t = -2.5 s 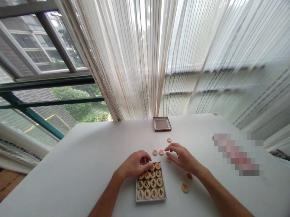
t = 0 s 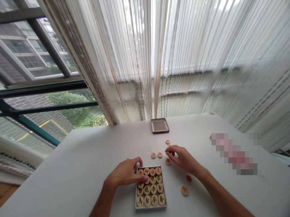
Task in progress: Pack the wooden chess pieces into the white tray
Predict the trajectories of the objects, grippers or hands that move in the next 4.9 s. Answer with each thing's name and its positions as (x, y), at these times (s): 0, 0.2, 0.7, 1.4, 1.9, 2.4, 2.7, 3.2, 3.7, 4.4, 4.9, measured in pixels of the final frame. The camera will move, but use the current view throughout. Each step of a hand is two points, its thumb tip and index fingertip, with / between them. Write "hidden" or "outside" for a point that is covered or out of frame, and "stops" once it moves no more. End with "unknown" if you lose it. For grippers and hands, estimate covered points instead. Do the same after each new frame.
left hand: (147, 181)/(141, 169) (148, 172)/(144, 166) (144, 189)/(144, 168) (144, 179)/(143, 168) (144, 170)/(143, 168) (147, 168)/(146, 165) (149, 166)/(147, 165) (146, 158)/(147, 161) (146, 158)/(145, 164) (147, 161)/(146, 165) (151, 170)/(151, 167)
right hand: (168, 153)/(166, 155) (167, 153)/(166, 155) (152, 186)/(151, 174) (148, 186)/(148, 172) (149, 186)/(149, 173) (153, 177)/(151, 168) (154, 176)/(153, 168) (166, 155)/(163, 154) (176, 143)/(174, 143) (159, 174)/(156, 170) (170, 150)/(168, 150)

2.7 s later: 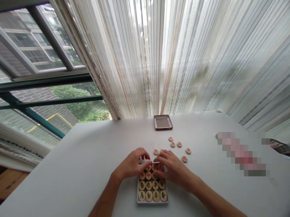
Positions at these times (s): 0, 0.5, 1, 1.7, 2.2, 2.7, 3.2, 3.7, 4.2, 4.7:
left hand: (151, 162)/(149, 161) (149, 154)/(149, 157) (148, 155)/(147, 160) (149, 157)/(148, 161) (154, 166)/(153, 163) (148, 153)/(150, 154) (151, 147)/(152, 151) (154, 147)/(154, 148) (152, 151)/(153, 151) (151, 150)/(152, 153)
right hand: (156, 172)/(155, 165) (169, 152)/(166, 151) (180, 140)/(178, 140) (161, 171)/(158, 166) (173, 147)/(171, 147) (181, 140)/(178, 139) (172, 146)/(171, 148) (162, 154)/(162, 154) (180, 143)/(177, 143) (188, 143)/(185, 142)

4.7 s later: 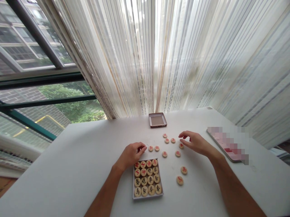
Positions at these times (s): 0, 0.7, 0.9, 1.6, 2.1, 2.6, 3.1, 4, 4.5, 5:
round wooden chess piece with red character: (165, 136) (173, 132) (173, 133) (157, 149) (155, 151) (155, 149) (157, 148) (154, 151) (155, 150) (158, 148)
left hand: (146, 147)/(147, 150) (146, 147)/(146, 149) (146, 148)/(146, 150) (156, 151)/(155, 148) (155, 152)/(155, 149) (152, 151)/(152, 150) (152, 149)/(152, 150) (154, 151)/(155, 148) (154, 154)/(154, 152) (151, 150)/(152, 149)
right hand: (181, 139)/(179, 138) (175, 132)/(172, 131) (175, 133)/(172, 132) (159, 152)/(157, 149) (156, 156)/(155, 151) (158, 152)/(157, 149) (159, 151)/(157, 145) (157, 152)/(155, 149) (156, 153)/(157, 152) (158, 152)/(156, 144)

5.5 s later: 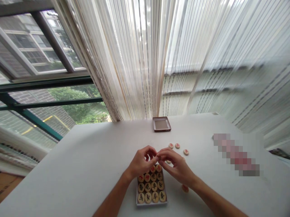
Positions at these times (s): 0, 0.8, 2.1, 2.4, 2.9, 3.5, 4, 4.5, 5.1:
round wooden chess piece with red character: (158, 156) (160, 159) (153, 176) stops
left hand: (159, 157)/(158, 155) (152, 158)/(152, 157) (152, 170)/(152, 166) (156, 178)/(154, 164) (155, 165)/(154, 162) (155, 158)/(153, 156) (155, 172)/(154, 163) (153, 154)/(153, 154) (157, 154)/(156, 150)
right hand: (160, 161)/(157, 156) (160, 162)/(160, 159) (158, 177)/(157, 178) (169, 152)/(170, 155) (183, 137)/(182, 138) (168, 155)/(165, 154) (172, 152)/(166, 150) (176, 149)/(173, 149) (168, 156)/(165, 156)

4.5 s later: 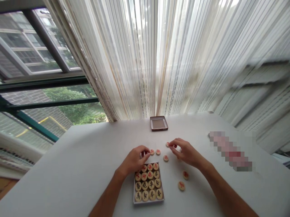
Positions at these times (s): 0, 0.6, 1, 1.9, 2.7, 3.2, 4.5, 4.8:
round wooden chess piece with red character: (152, 152) (152, 152) (150, 149) (154, 152) (163, 148) (165, 154) (157, 167) (157, 173)
left hand: (150, 153)/(150, 153) (154, 153)/(153, 149) (153, 153)/(152, 148) (156, 157)/(158, 150) (152, 163)/(153, 158) (157, 164)/(155, 163) (154, 163)/(155, 163) (152, 163)/(154, 163)
right hand: (172, 147)/(170, 148) (164, 154)/(162, 154) (164, 154)/(160, 153) (158, 156)/(157, 153) (164, 150)/(161, 147) (162, 155)/(162, 155) (159, 169)/(157, 169) (158, 173)/(157, 173)

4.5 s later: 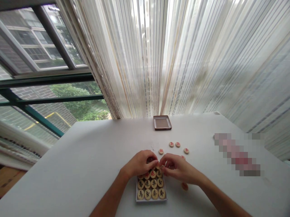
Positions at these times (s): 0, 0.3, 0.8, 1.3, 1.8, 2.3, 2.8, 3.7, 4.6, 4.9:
white square tray: (151, 182) (151, 182) (151, 182) (151, 182) (151, 182) (151, 182) (151, 182) (151, 181) (158, 180) (158, 180)
round wooden chess piece with red character: (161, 167) (163, 171) (162, 171) (162, 171) (164, 174) stops
left hand: (157, 163)/(158, 163) (156, 163)/(157, 163) (157, 175)/(158, 163) (159, 173)/(158, 163) (157, 161)/(157, 161) (160, 172)/(159, 164) (160, 171)/(159, 163) (144, 209)/(146, 163) (156, 162)/(155, 154) (154, 172)/(154, 161)
right hand: (162, 170)/(161, 169) (162, 173)/(161, 173) (160, 174)/(161, 174) (177, 141)/(177, 143) (178, 144)/(176, 143) (179, 143)/(177, 142) (177, 144)/(176, 144) (193, 191)/(187, 180) (163, 153)/(161, 153) (161, 154)/(160, 154)

